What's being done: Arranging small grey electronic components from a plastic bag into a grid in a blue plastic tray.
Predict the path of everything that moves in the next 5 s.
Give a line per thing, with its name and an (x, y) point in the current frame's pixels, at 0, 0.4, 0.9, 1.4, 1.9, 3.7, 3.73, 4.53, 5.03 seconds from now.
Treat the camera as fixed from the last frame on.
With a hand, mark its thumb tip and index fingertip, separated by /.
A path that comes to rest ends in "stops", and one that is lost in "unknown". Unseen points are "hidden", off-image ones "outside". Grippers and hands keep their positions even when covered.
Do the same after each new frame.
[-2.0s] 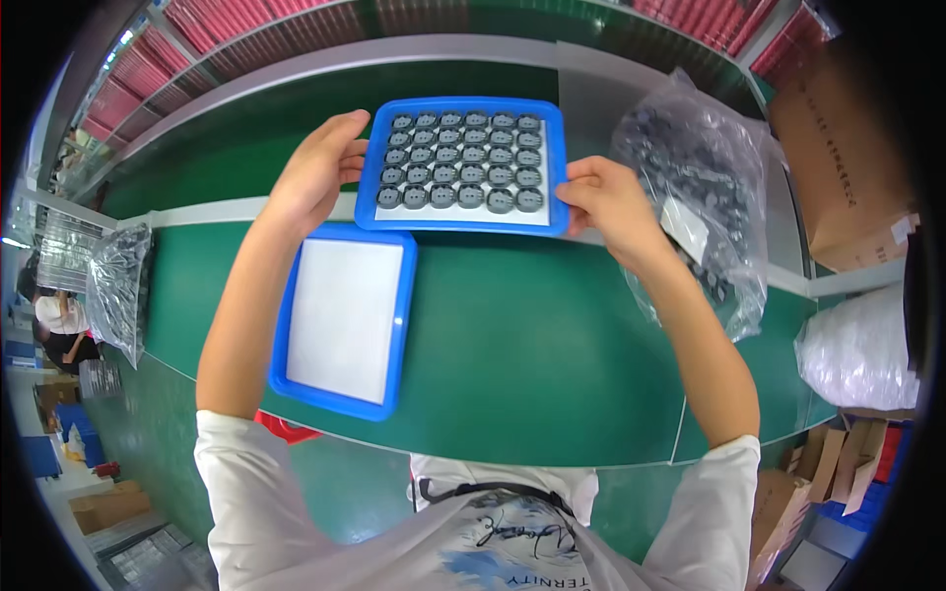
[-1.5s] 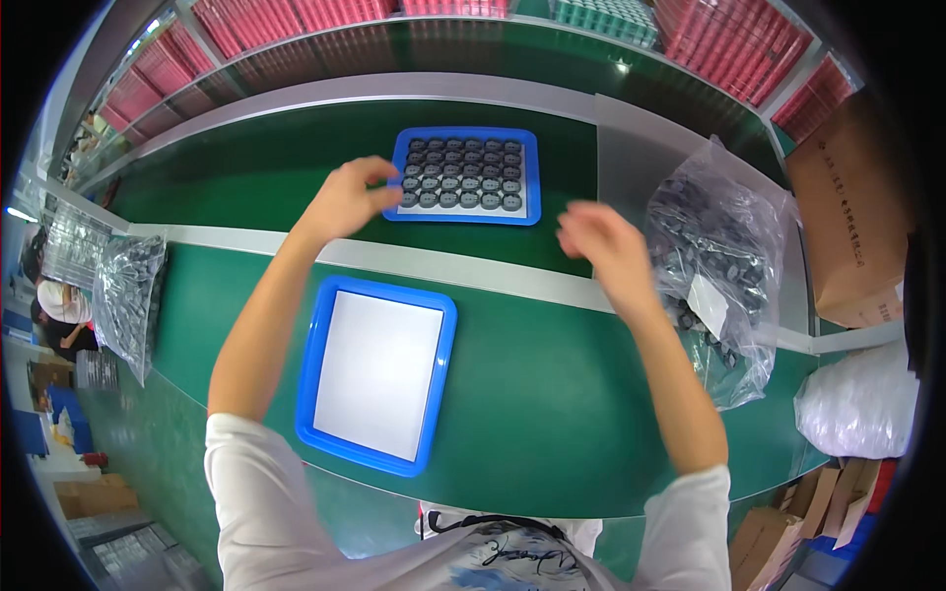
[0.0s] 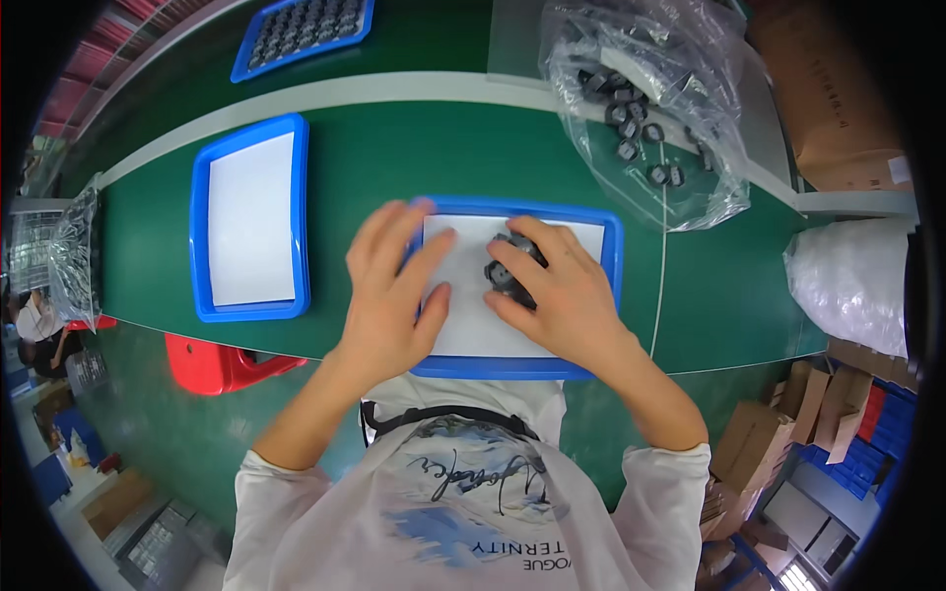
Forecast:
grey component: hidden hidden (509, 226) (496, 238) (471, 233) (465, 225) stops
grey component: hidden hidden hidden hidden hidden (458, 288) (458, 289) (498, 228) (497, 227)
grey component: hidden hidden hidden hidden hidden (508, 259) (509, 260) (525, 229) (525, 229)
left hand: (433, 288)/(450, 237) (481, 313)/(503, 279) (447, 251)/(456, 232) (441, 254)/(439, 232) (442, 241)/(434, 225) (438, 315)/(454, 296) (440, 313)/(454, 295) (484, 244)/(484, 236) (500, 295)/(512, 278)
right hand: (495, 298)/(496, 249) (526, 300)/(521, 265) (506, 237)/(493, 208) (505, 250)/(499, 231) (504, 247)/(494, 238) (544, 258)/(536, 241) (537, 263)/(526, 246) (540, 249)/(538, 238) (560, 299)/(563, 265)

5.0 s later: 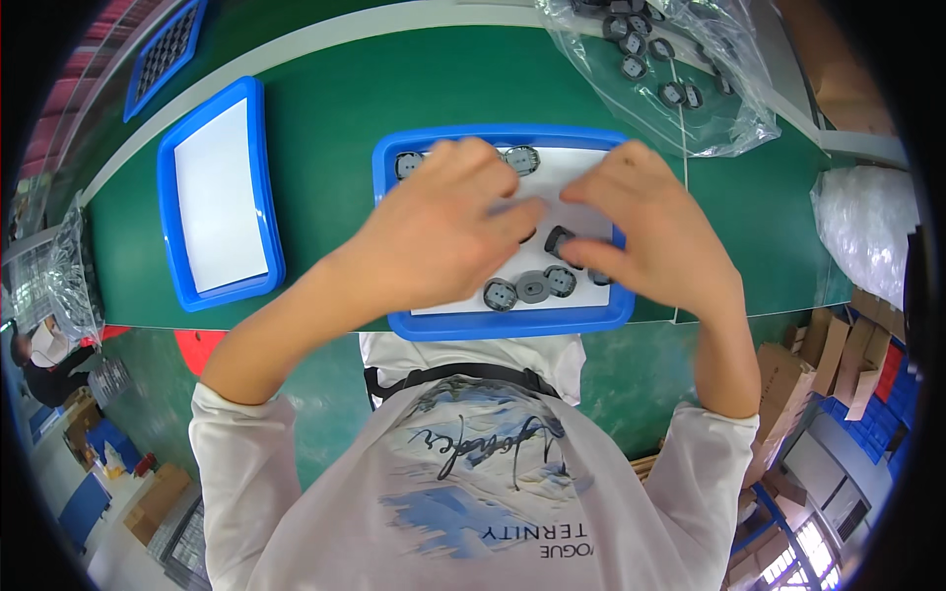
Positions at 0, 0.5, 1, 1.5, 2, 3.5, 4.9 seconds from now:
grey component: (525, 232) (451, 234) (550, 190) (554, 156) (559, 161) stops
grey component: (560, 242) (577, 188) (598, 166) (585, 162) (593, 165) stops
grey component: (500, 295) (500, 295) (500, 295) (500, 295) (500, 295) (420, 210) (418, 197)
grey component: (559, 281) (559, 281) (559, 281) (559, 281) (559, 281) (480, 222) (455, 193)
grey component: (532, 288) (532, 288) (532, 288) (532, 288) (532, 288) (532, 288) (442, 272)
grey component: hidden hidden (555, 298) (555, 298) (555, 298) (555, 298) (515, 258)
left hand: (501, 241)/(513, 220) (458, 265)/(464, 245) (540, 224)/(546, 213) (547, 181)/(550, 170) (420, 187)/(432, 165) (421, 234)/(425, 215) (426, 289)/(444, 263)
right hand: (573, 242)/(572, 201) (573, 204)/(580, 192) (612, 189)/(609, 176) (598, 185)/(593, 172) (604, 233)/(597, 206) (500, 239)/(505, 225) (533, 281)/(530, 263)

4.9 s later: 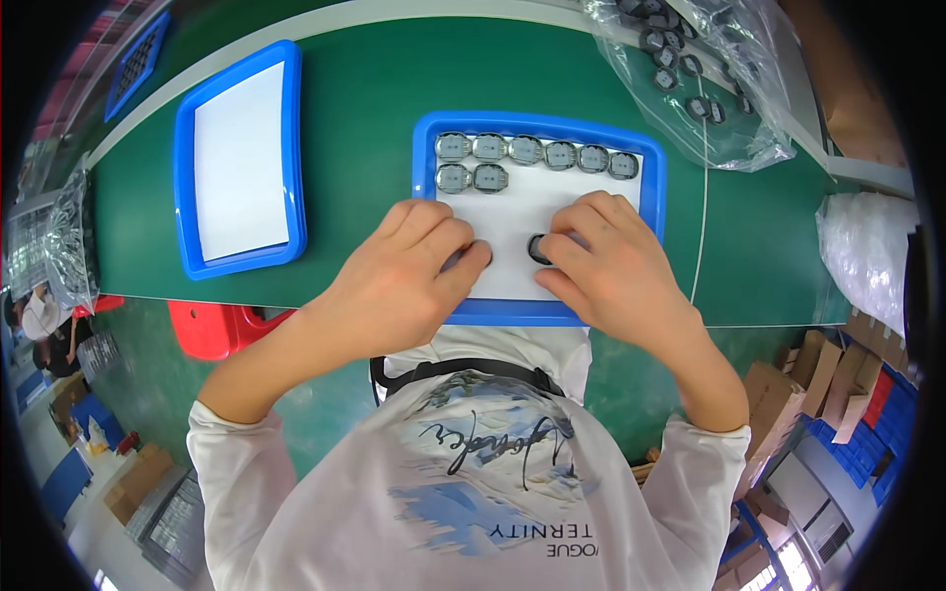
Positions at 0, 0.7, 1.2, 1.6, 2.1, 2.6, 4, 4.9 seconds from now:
grey component: (470, 256) (534, 190) (529, 182) stops
grey component: (541, 248) (576, 199) (558, 184) stops
grey component: hidden hidden hidden hidden (555, 262) (564, 268) (594, 186) (594, 186)
grey component: hidden hidden hidden (620, 271) (574, 251) (585, 247) (625, 192) (625, 192)
grey component: hidden hidden hidden hidden hidden hidden (693, 105) (496, 263)
left hand: (449, 273)/(471, 247) (525, 218)/(518, 207) (520, 205)/(516, 193) (510, 203)/(513, 187) (524, 281)/(531, 250) (550, 284)/(549, 257) (646, 89)/(649, 71) (437, 268)/(453, 234)
right hand: (554, 274)/(554, 255) (586, 224)/(587, 210) (570, 204)/(578, 204) (613, 248)/(612, 220) (565, 259)/(581, 237) (590, 256)/(585, 235) (702, 117)/(699, 89) (506, 282)/(500, 251)

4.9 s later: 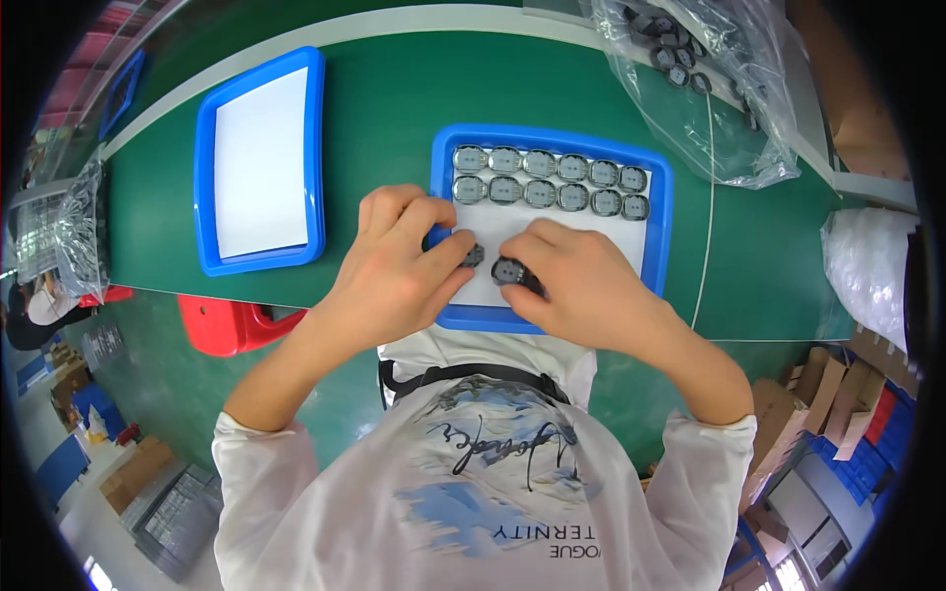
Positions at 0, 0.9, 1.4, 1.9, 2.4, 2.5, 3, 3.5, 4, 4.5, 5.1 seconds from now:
grey component: (470, 254) (472, 219) hidden hidden hidden (468, 219) stops
grey component: (508, 272) (499, 220) stops
grey component: (532, 284) (523, 268) (551, 272) (544, 260) (534, 223) stops
grey component: hidden hidden hidden hidden hidden hidden (702, 86) (578, 248) (570, 229) stops
left hand: (452, 275)/(468, 242) (464, 243)/(477, 220) (461, 243)/(478, 219) (537, 149)/(554, 114) (478, 242)/(523, 163) (470, 239)/(511, 157) (665, 98)/(662, 82) (684, 82)/(674, 82) (682, 87)/(674, 89) (676, 79)/(672, 74) (656, 74)/(656, 75)
right hand: (517, 291)/(513, 261) (526, 245)/(526, 238) (546, 300)/(544, 272) (557, 280)/(551, 259) (547, 252)/(545, 243) (547, 253)/(545, 243) (701, 91)/(708, 72) (581, 273)/(591, 260) (585, 256)/(579, 244) (699, 148)/(700, 125) (692, 135)/(694, 105)

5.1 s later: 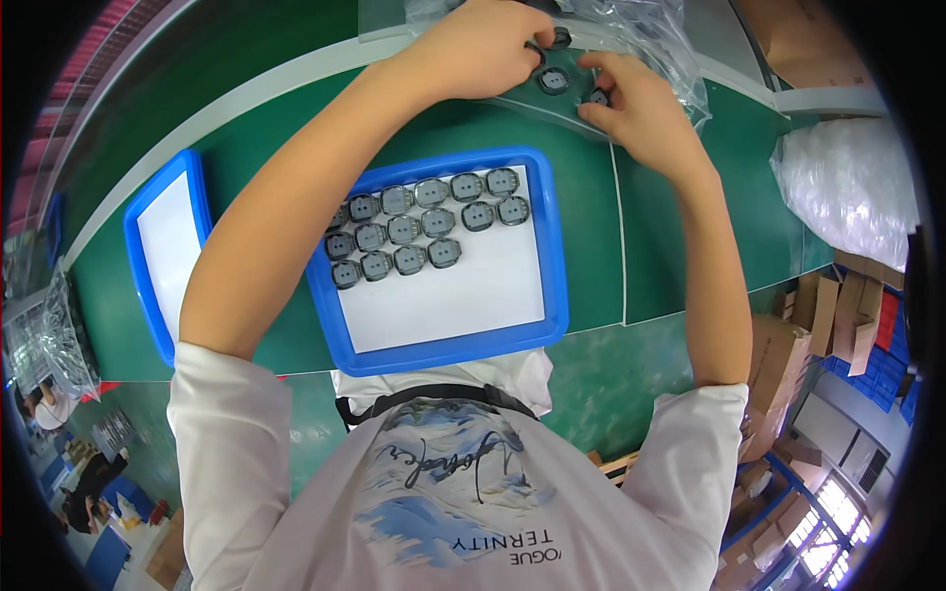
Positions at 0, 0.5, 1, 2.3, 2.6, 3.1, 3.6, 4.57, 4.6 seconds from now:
clear plastic bag of components: (599, 44) (599, 44) (599, 44) (599, 44) (599, 44) (599, 44) (599, 44) (578, 29) (585, 33)
grey component: (534, 55) (522, 82) hidden (481, 245) stops
grey component: (597, 100) (607, 111) (528, 256) (515, 239) stops
grey component: (559, 37) (559, 37) (559, 37) (559, 37) (488, 127) (367, 324) (367, 303) (353, 298) (353, 298)
grey component: (553, 80) (553, 80) (553, 80) (553, 80) (589, 91) (418, 322) (394, 299) (384, 294) (384, 294)
left hand: (524, 51)/(528, 51) (508, 88)/(510, 71) (496, 299)/(498, 288) (516, 127)/(525, 109) (557, 41)/(563, 35) (362, 324)/(355, 309) (360, 323)/(359, 305) (287, 281)/(278, 258) (289, 281)/(281, 259)
right hand: (588, 102)/(584, 69) (595, 120)/(609, 104) (548, 285)/(546, 277) (569, 141)/(563, 112) (583, 108)/(584, 78) (442, 338)/(449, 334) (431, 316)/(420, 309) outside outside

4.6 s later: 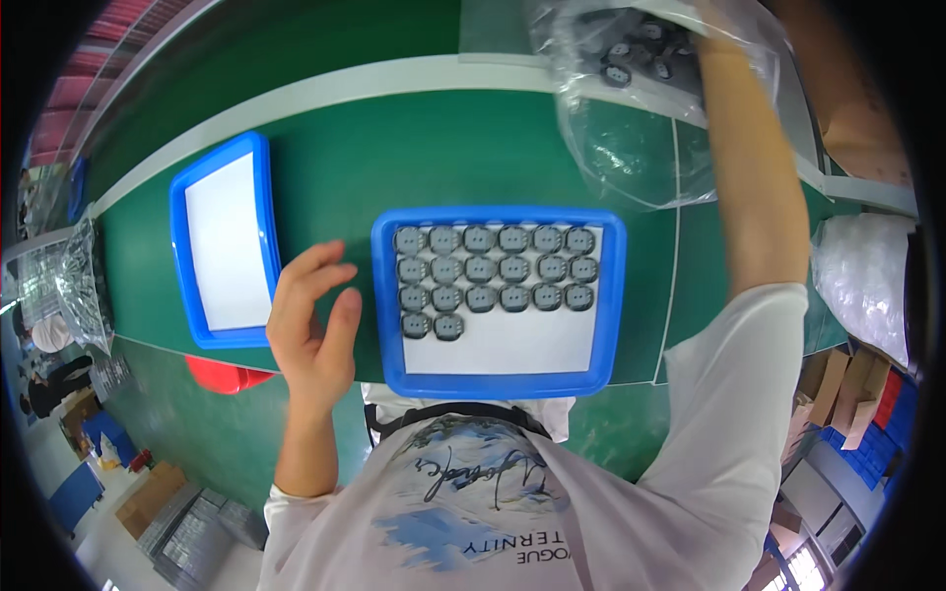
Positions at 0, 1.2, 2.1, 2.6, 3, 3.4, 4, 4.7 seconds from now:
clear plastic bag of components: (658, 86) (657, 132) stops
grey component: hidden (384, 223) (366, 334) (427, 348) (422, 349) stops
grey component: hidden (624, 129) (504, 348) (447, 351) stops
grey component: hidden hidden hidden hidden hidden (662, 242) (651, 268) (657, 287)
grey component: hidden hidden hidden hidden hidden hidden (392, 191) (349, 285)
grey component: hidden hidden hidden hidden hidden hidden (401, 205) (367, 314)
left hand: (347, 296)/(342, 273) (377, 243)/(378, 227) (370, 352)/(362, 345) (417, 366)/(409, 358) (419, 367)/(414, 352) (638, 187)/(640, 167) (369, 178)/(390, 156) (346, 315)/(349, 295)
right hand: outside (627, 126)/(642, 111) (531, 362)/(532, 348) (473, 367)/(474, 357) (485, 359)/(482, 348) (656, 248)/(666, 229) (646, 288)/(653, 271) (657, 303)/(659, 297)

